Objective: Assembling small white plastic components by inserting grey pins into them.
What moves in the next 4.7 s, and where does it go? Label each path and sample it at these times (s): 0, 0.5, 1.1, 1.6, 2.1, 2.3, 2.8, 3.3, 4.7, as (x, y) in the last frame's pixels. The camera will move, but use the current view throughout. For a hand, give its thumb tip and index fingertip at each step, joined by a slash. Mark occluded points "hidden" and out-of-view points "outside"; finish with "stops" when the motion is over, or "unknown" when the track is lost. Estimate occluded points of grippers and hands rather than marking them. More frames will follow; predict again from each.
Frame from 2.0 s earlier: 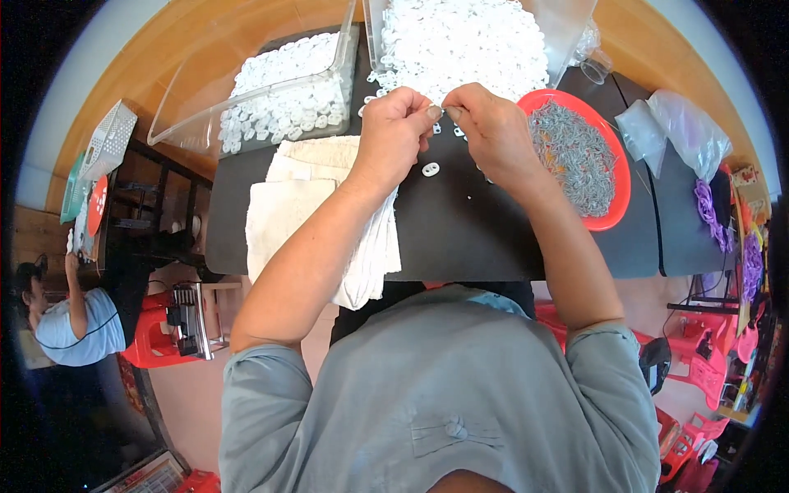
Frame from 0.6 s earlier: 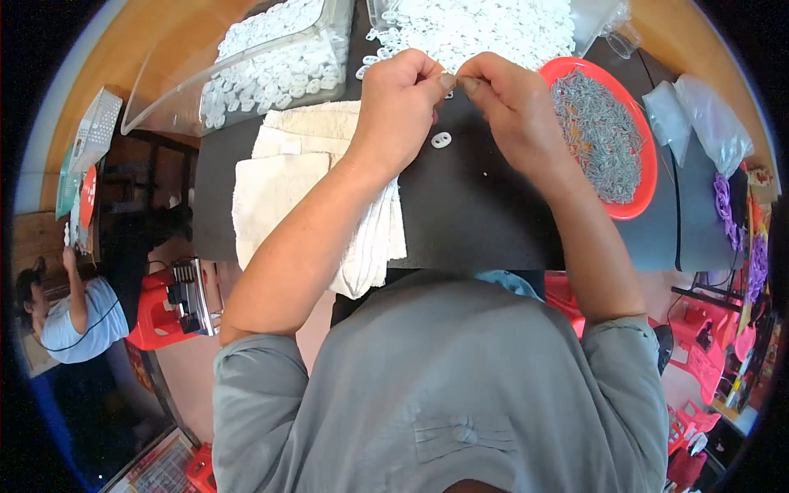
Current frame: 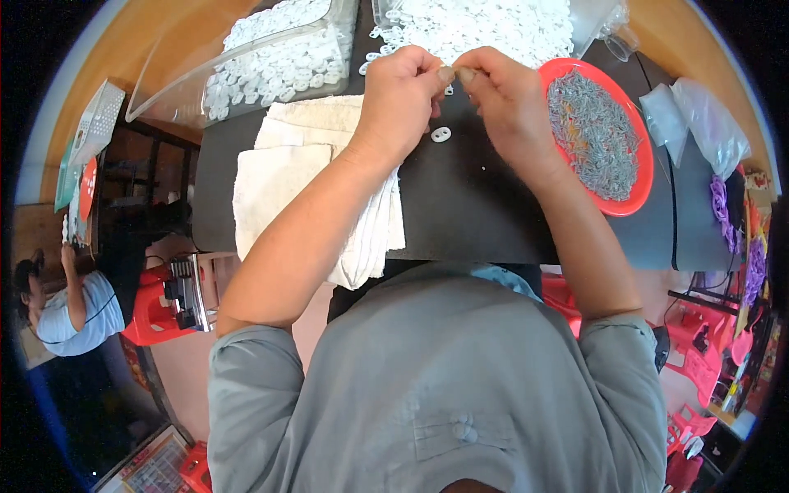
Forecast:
white oval plastic component: (440, 134) (437, 135) (425, 122) (413, 110) (487, 57) (486, 56) (478, 61) stops
white oval plastic component: (445, 70) hidden hidden hidden hidden hidden (459, 62) (460, 64) hidden
left hand: (448, 71)/(442, 85) (426, 49)/(429, 56) (429, 49)/(440, 57) (417, 45)/(433, 52) (446, 55)/(454, 66) (452, 59)/(459, 70) (454, 62)/(457, 75) (455, 66)/(456, 79) unknown
right hand: (466, 72)/(466, 71) (451, 137)/(451, 127) (440, 126)/(436, 115) (422, 113)/(423, 107) (499, 52)/(488, 50) (498, 54)/(485, 51) (488, 58)/(479, 52) (489, 60)/(481, 53) (486, 56)/(477, 61)

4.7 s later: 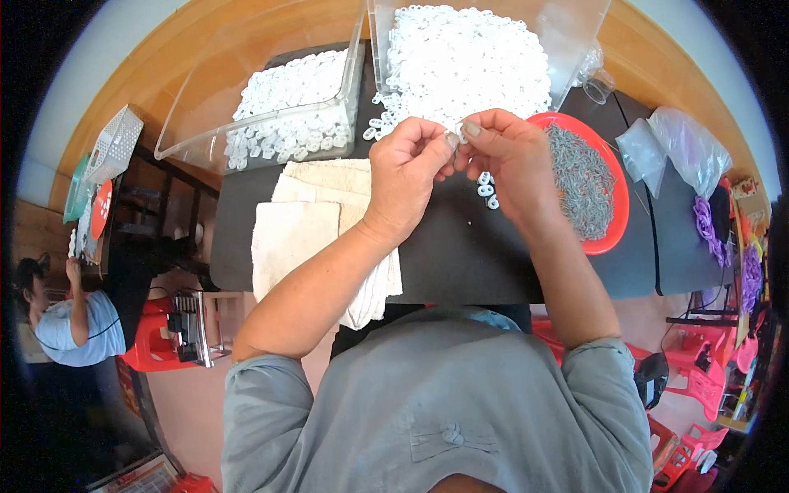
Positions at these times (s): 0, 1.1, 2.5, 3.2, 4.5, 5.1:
white oval plastic component: (460, 132) (468, 125) (453, 156) (471, 170) (463, 142) (491, 122)
white oval plastic component: hidden (437, 132) hidden (435, 177) (423, 164) (466, 142)
thin needle tool: hidden hidden hidden hidden (467, 146) (545, 137)
right hand: (469, 125)/(462, 129) (474, 123)/(469, 121) (638, 197)/(633, 174) (539, 163)/(533, 136) (483, 142)/(481, 137) (541, 134)/(537, 126)

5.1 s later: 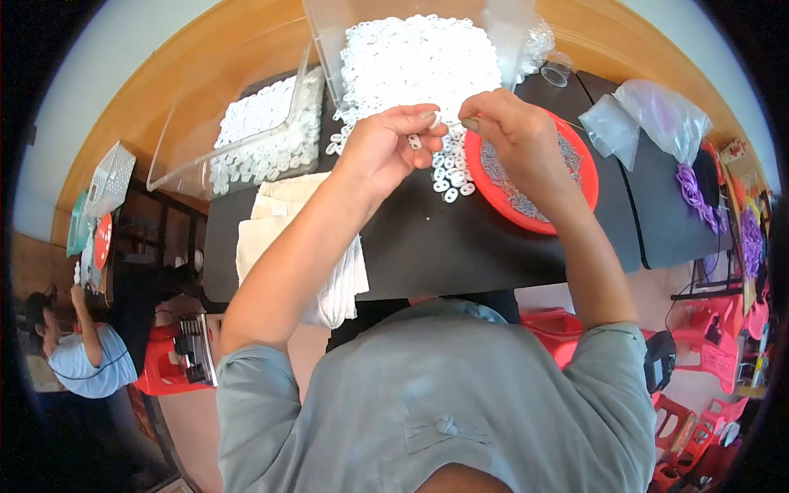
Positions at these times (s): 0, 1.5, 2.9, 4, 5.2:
white oval plastic component: (435, 120) (476, 129) (480, 142) stops
white oval plastic component: (414, 142) (450, 144) hidden hidden hidden
thin needle tool: (454, 121) (515, 125) (509, 138) (504, 135) (502, 133)
left hand: (429, 117)/(435, 112) (470, 124)/(465, 116) (474, 136)/(470, 123) stops
right hand: (482, 121)/(475, 115) (505, 131)/(509, 128) (497, 138)/(502, 138) (504, 138)/(505, 136) (503, 137)/(500, 132)

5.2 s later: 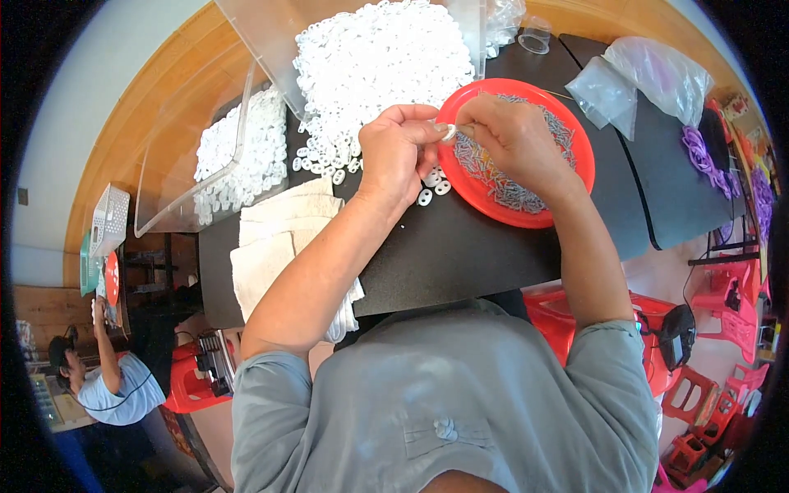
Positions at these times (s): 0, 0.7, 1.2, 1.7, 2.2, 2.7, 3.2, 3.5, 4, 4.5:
white oval plastic component: (449, 132) (439, 125) (447, 130) (438, 121) (445, 124) (380, 146) (382, 160) (386, 175) (391, 196) (391, 196)
thin needle tool: (460, 128) (456, 134) (472, 114) (552, 148) (601, 177) stops
left hand: (440, 127)/(434, 116) (434, 120)/(431, 110) (438, 121)/(433, 113) (421, 111)/(420, 104) (430, 111)/(427, 102) (377, 136)/(377, 132) (389, 148)/(388, 141) (399, 177)/(395, 166) (368, 128)/(390, 141) (336, 111)/(388, 126)
right hand: (476, 124)/(471, 120) (478, 130)/(473, 125) (487, 102)/(484, 97) (620, 147)/(621, 144) (606, 155)/(609, 143) (591, 144)/(582, 132) (435, 124)/(438, 115) (416, 132)/(417, 125) (419, 137)/(415, 129) (398, 169)/(378, 161)

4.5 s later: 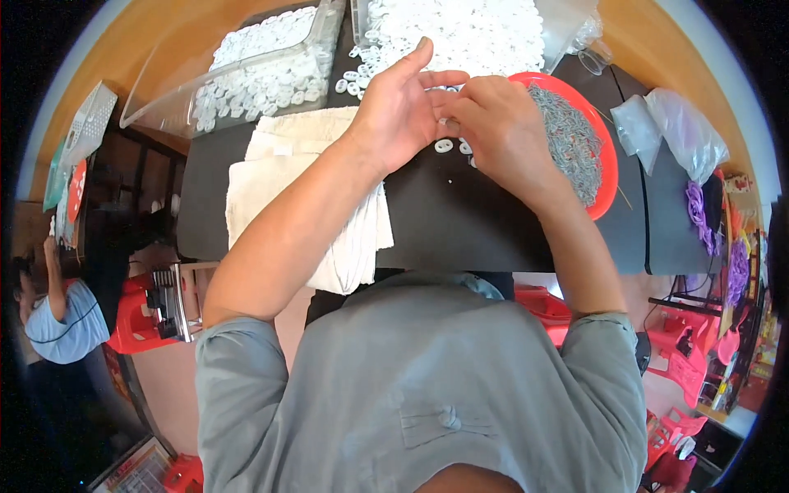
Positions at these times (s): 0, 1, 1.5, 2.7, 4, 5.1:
white oval plastic component: (440, 109) (469, 101) (460, 105) hidden hidden (419, 66)
left hand: (424, 43)/(465, 79) (458, 97)/(463, 109) (457, 99)/(456, 106) (431, 58)/(434, 65) (414, 52)/(419, 56) (407, 58)/(418, 68)
right hand: (462, 123)/(450, 108) (488, 107)/(486, 95) (528, 96)/(532, 85) (462, 140)/(453, 135) (418, 118)/(408, 108) (415, 128)/(414, 120)

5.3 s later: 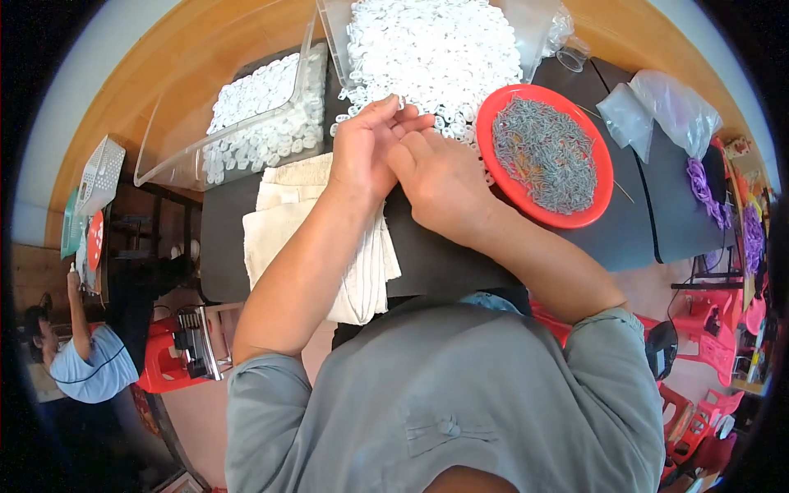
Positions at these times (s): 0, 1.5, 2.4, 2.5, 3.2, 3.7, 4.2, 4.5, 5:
white oval plastic component: (401, 102) (401, 104) (424, 110) (423, 110) (419, 110) (427, 117) hidden hidden hidden
left hand: (389, 97)/(400, 105) (390, 101)/(394, 102) (421, 110)/(423, 110) (421, 111)/(423, 111) (417, 110)/(419, 113) (428, 117)/(429, 125) (426, 119)/(422, 128) (405, 103)/(408, 111) (407, 104)/(409, 111)
right hand: (411, 171)/(403, 162) (406, 163)/(402, 154) (445, 109)/(447, 113) (444, 110)/(446, 113) (444, 111)/(442, 103) (452, 119)/(447, 113) (444, 119)/(441, 111) (488, 143)/(491, 131) (484, 166)/(476, 161)

